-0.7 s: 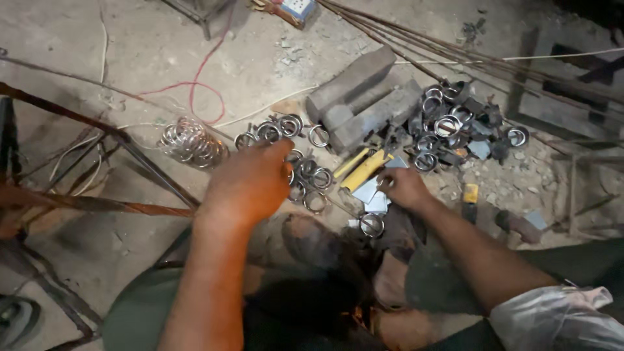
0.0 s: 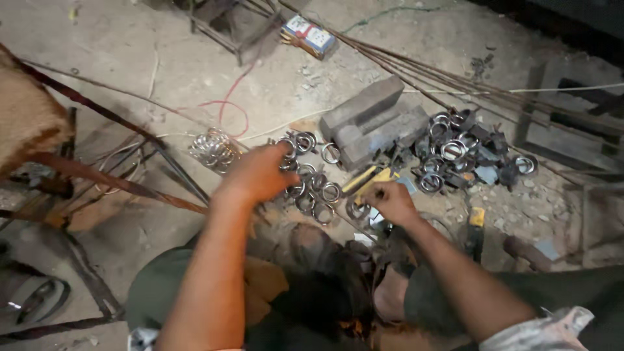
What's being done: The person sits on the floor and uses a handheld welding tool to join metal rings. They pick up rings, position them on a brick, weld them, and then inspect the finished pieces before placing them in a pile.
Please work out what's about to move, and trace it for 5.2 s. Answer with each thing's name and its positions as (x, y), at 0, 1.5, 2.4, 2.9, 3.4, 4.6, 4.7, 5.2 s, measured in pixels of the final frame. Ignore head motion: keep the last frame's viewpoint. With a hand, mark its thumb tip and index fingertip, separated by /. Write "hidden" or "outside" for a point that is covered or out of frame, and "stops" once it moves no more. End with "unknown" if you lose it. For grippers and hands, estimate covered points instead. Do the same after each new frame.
wide steel ring with drilled holes: (358, 206) (216, 83) (274, 102) (339, 140) (356, 148) (361, 169) (364, 170) (387, 165)
short rusty metal rod: hidden hidden (340, 216) (398, 178) (382, 179) (375, 191) (378, 192) (396, 185)
left hand: (294, 180)/(290, 150) (239, 102)/(193, 55) (285, 115)/(271, 87) (315, 132)/(344, 140) (336, 139)/(357, 142) (333, 151)/(361, 153) (337, 149)/(365, 152) (274, 113)/(262, 96)
right hand: (365, 198)/(364, 198) (273, 217)/(273, 210) (341, 211)/(341, 208) (416, 210)/(390, 185) (398, 201)/(375, 187) (390, 206)/(375, 201) (392, 207)/(377, 200) (409, 192)/(388, 199)

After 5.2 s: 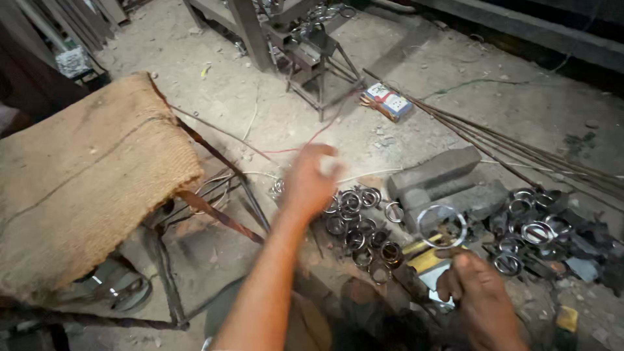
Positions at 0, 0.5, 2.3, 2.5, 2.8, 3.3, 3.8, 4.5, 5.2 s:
wide steel ring with drilled holes: (442, 226) (441, 238) hidden hidden (459, 225) (464, 222) (428, 222) (431, 223) (424, 217)
short rusty metal rod: (449, 249) (449, 254) hidden hidden (468, 245) (466, 246) (441, 246) stops
small shiny steel ring: hidden hidden hidden hidden (471, 215) (478, 224) (435, 223) (434, 224) (426, 219)
left hand: (341, 165)/(333, 150) (277, 164)/(276, 160) (447, 236)/(442, 229) (482, 250)/(476, 243) (480, 215)/(476, 208) (472, 202)/(464, 179) (399, 193)/(433, 201) (396, 196)/(434, 203) (395, 191)/(431, 199)
right hand: (463, 258)/(440, 261) (466, 266)/(449, 270) outside/(597, 347) (566, 312)/(549, 309) (479, 252)/(464, 252) (472, 253)/(451, 254) (449, 259)/(440, 254) (454, 262)/(454, 253) (461, 262)/(450, 268)

